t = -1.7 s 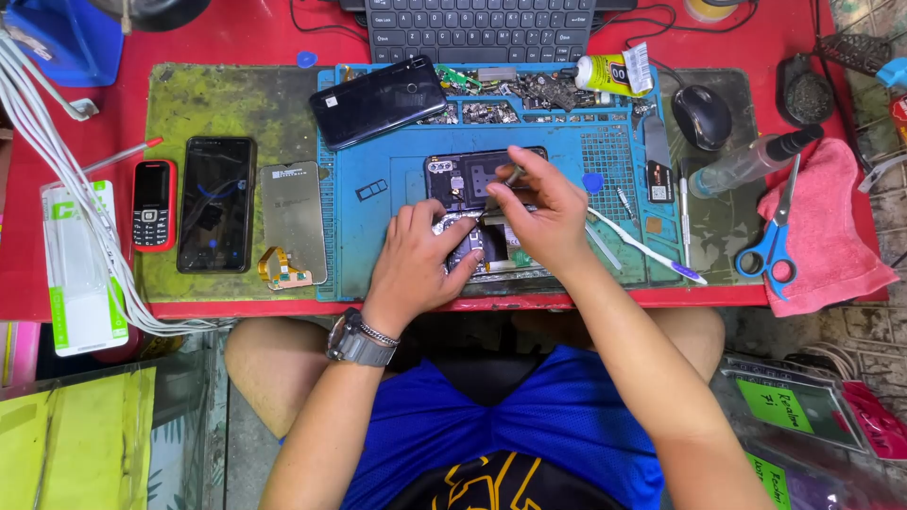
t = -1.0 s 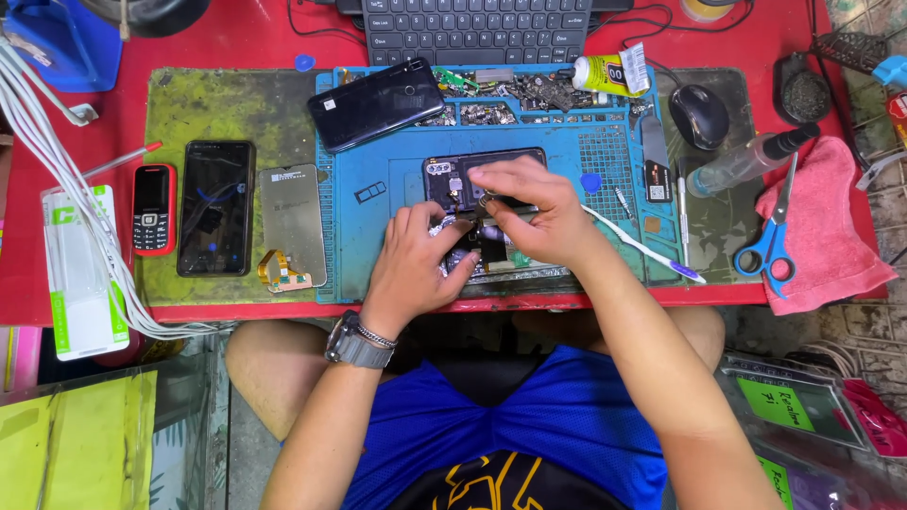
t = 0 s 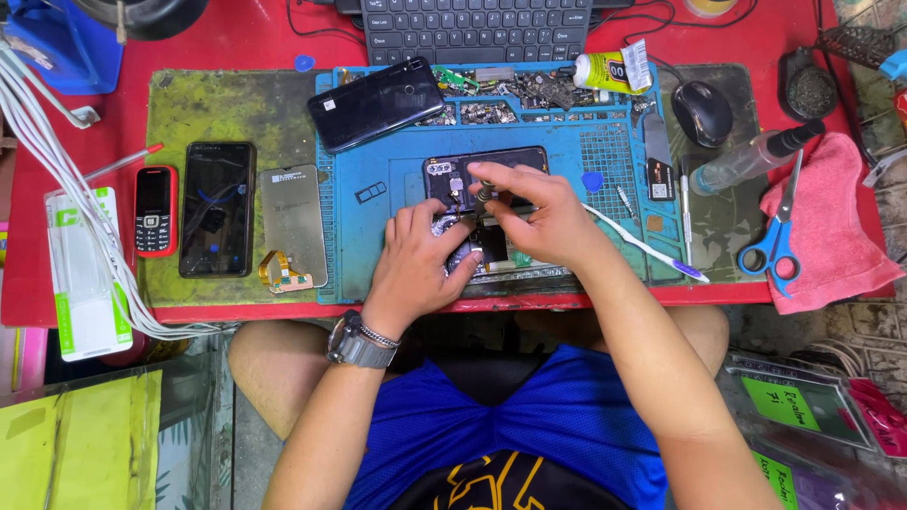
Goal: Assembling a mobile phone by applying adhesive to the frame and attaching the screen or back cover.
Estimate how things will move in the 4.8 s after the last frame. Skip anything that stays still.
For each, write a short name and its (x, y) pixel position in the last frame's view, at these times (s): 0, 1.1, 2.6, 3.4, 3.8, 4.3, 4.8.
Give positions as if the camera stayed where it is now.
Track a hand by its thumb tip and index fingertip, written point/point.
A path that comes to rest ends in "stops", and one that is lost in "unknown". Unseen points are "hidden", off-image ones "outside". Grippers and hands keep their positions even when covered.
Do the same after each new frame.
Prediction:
small silver screwdriver: (483, 198) (625, 146) (619, 164) stops
glossy blue phone back cover: (468, 173) (468, 173) (495, 184) (511, 263) (511, 265) (513, 256) (512, 252)
metal tweezers: (598, 239) (598, 239) (603, 181) stops
left hand: (477, 257)/(470, 230) (431, 223)/(421, 199) (426, 187)/(423, 168) (444, 261)/(454, 266) (459, 292)/(445, 265) (454, 287)/(448, 262) (454, 286)/(454, 247)
right hand: (487, 201)/(469, 168) (612, 189)/(616, 165) (612, 205)/(616, 185) (557, 287)/(549, 247) (559, 280)/(552, 251) (556, 276)/(547, 247) (557, 274)/(541, 242)

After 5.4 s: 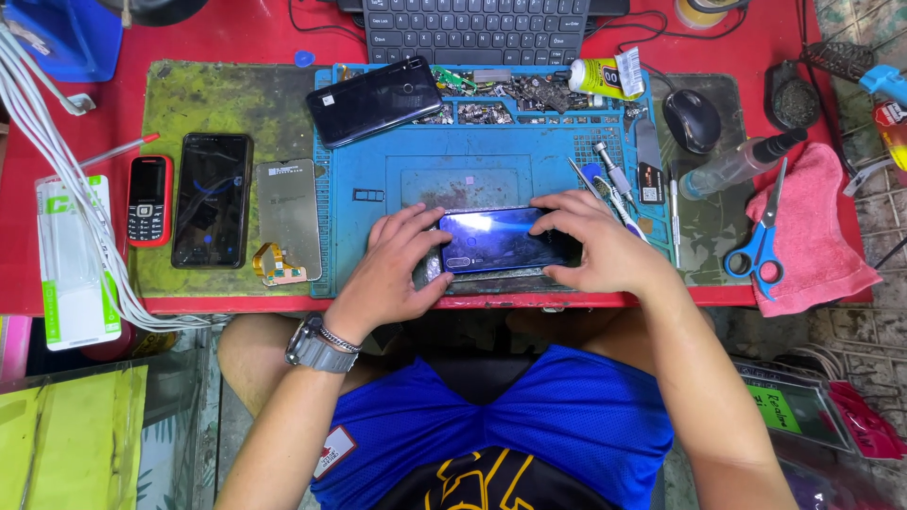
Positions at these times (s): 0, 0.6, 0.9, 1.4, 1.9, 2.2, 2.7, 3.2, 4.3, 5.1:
glossy blue phone back cover: (503, 239) (502, 240) (500, 240) (500, 239) (497, 240) (496, 243) (493, 232) (486, 224) (518, 273) (517, 232)
smartphone body with exposed internals: (503, 245) (502, 245) (500, 244) (500, 243) (497, 245) (496, 247) (493, 237) (486, 229) (518, 280) (517, 238)
left hand: (449, 280)/(449, 240) (447, 280)/(449, 253) (450, 280)/(452, 255) (450, 278)/(448, 249) (453, 282)/(448, 245) (460, 281)/(451, 240) (462, 264)/(460, 232) (452, 271)/(446, 203) (491, 272)/(477, 209) (531, 232)/(537, 216)
right hand: (547, 271)/(531, 233) (540, 273)/(528, 239) (535, 272)/(520, 236) (536, 272)/(518, 233) (531, 276)/(513, 232) (526, 282)/(520, 240) (527, 272)/(517, 227) (531, 238)/(517, 218) (525, 298)/(518, 299) (536, 236)/(542, 211)

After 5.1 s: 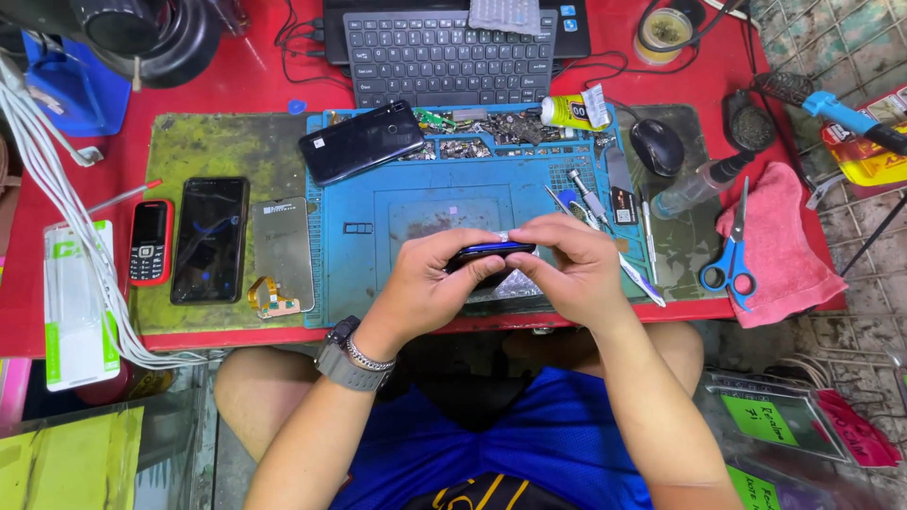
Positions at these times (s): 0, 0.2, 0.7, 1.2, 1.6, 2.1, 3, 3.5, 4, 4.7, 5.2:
glossy blue phone back cover: (490, 255) (492, 251) (498, 251) (504, 254) (517, 249) (533, 254) (537, 246) (478, 243) (517, 249) (485, 246) (486, 250)
smartphone body with exposed internals: (490, 261) (492, 258) (498, 258) (504, 260) (517, 256) (533, 257) (537, 249) (478, 248) (517, 251) (485, 249) (486, 253)
left hand: (502, 254)/(506, 239) (503, 252)/(507, 237) (507, 251)/(513, 239) (516, 255)/(521, 242) (517, 258)/(510, 238) (521, 262)/(525, 247) (518, 252)/(520, 235) (467, 231)/(460, 215) (500, 274)/(504, 244) (508, 259)/(500, 236) (511, 257)/(509, 241)
right hand: (510, 258)/(514, 235) (507, 253)/(512, 235) (526, 261)/(522, 236) (538, 259)/(538, 249) (555, 254)/(550, 222) (538, 260)/(535, 246) (529, 244)/(529, 238) (502, 284)/(503, 246) (523, 253)/(526, 224) (523, 258)/(516, 234) (522, 261)/(516, 240)

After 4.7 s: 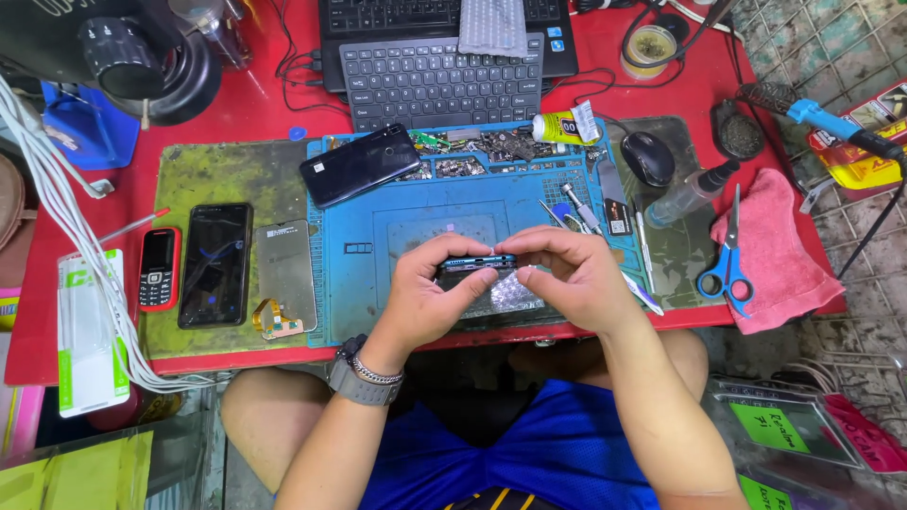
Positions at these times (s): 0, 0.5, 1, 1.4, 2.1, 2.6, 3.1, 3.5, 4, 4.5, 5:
glossy blue phone back cover: (476, 262) (477, 265) (478, 264) (479, 263) (490, 255) (515, 250) (526, 246) (524, 245) (498, 249) (476, 255) (470, 276)
smartphone body with exposed internals: (476, 265) (477, 268) (478, 265) (479, 264) (490, 261) (515, 253) (526, 247) (524, 246) (498, 258) (476, 259) (470, 279)
left hand: (498, 274)/(489, 252) (500, 272)/(498, 257) (496, 269)/(498, 260) (499, 267)/(502, 258) (502, 266)/(490, 226) (524, 261)/(504, 243) (517, 251)/(519, 243) (513, 247)/(519, 242) (498, 261)/(486, 229) (470, 261)/(462, 244) (461, 282)/(453, 270)
right hand: (514, 272)/(506, 249) (513, 275)/(507, 255) (514, 271)/(508, 256) (517, 269)/(507, 256) (535, 253)/(524, 239) (525, 249)/(516, 236) (531, 250)/(527, 239) (529, 246)/(525, 238) (529, 215)/(517, 185) (499, 277)/(501, 256) (479, 281)/(471, 266)

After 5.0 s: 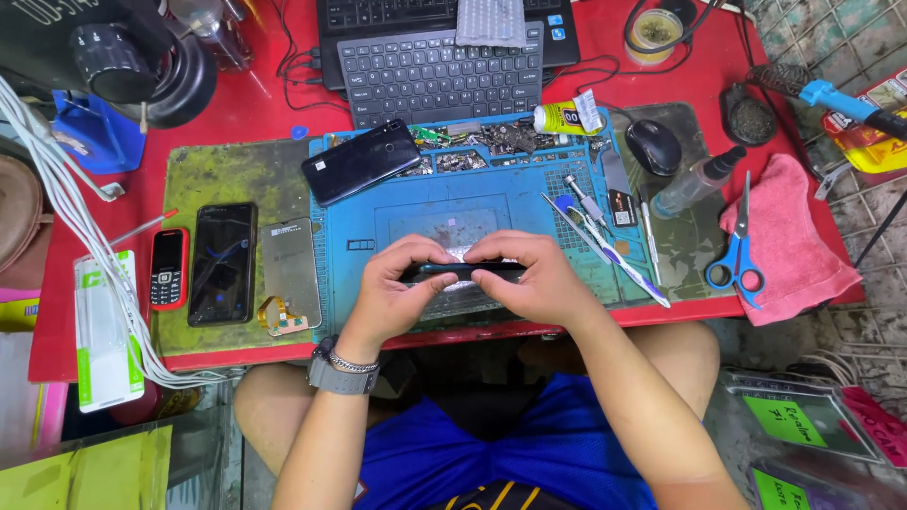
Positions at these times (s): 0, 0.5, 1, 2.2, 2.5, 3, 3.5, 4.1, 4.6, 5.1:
glossy blue phone back cover: (465, 269) (459, 275) (471, 277) (471, 272) (471, 273) (475, 243) (483, 253) (477, 257) (478, 261) (473, 249)
smartphone body with exposed internals: (465, 272) (459, 278) (471, 281) (471, 276) (471, 276) (475, 247) (483, 259) (477, 261) (478, 264) (473, 254)
left hand: (456, 276)/(447, 264) (457, 280)/(448, 271) (468, 283)/(462, 273) (456, 280)/(439, 268) (457, 280)/(438, 270) (438, 251)/(416, 247) (481, 274)/(463, 238) (481, 263)/(479, 249) (496, 266)/(493, 253) (492, 258)/(486, 239)
right hand: (474, 274)/(465, 260) (473, 275)/(459, 271) (493, 277)/(485, 270) (537, 269)/(527, 259) (533, 272)/(529, 266) (503, 282)/(509, 253) (490, 267)/(492, 259) (510, 267)/(503, 248) (506, 274)/(499, 255) (507, 255)/(498, 238)

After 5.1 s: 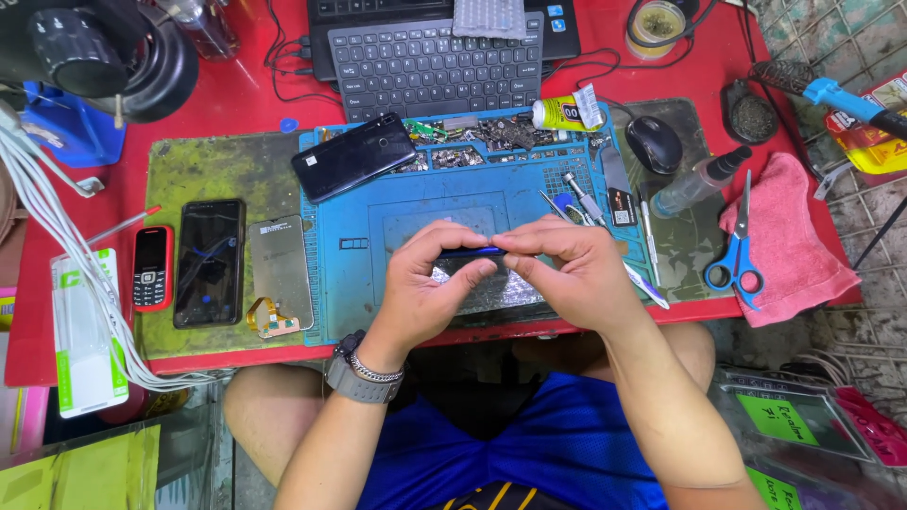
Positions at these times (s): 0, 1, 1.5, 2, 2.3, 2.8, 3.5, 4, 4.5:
glossy blue phone back cover: (472, 254) (444, 279) (437, 279) (438, 280) (435, 281) (435, 279) (431, 284) (430, 275) (432, 277)
smartphone body with exposed internals: (472, 258) (444, 282) (437, 281) (438, 282) (435, 284) (435, 282) (431, 287) (430, 278) (432, 279)
left hand: (492, 263)/(485, 243) (448, 282)/(441, 277) (436, 285)/(435, 271) (432, 286)/(434, 280) (431, 289)/(429, 280) (432, 284)/(433, 278) (429, 289)/(427, 282) (417, 285)/(413, 276) (421, 285)/(416, 277)
right hand: (506, 259)/(498, 242) (452, 280)/(445, 275) (459, 277)/(450, 268) (454, 280)/(446, 277) (456, 283)/(453, 274) (459, 278)/(452, 277) (448, 283)/(440, 282) (459, 273)/(451, 268) (460, 273)/(451, 278)

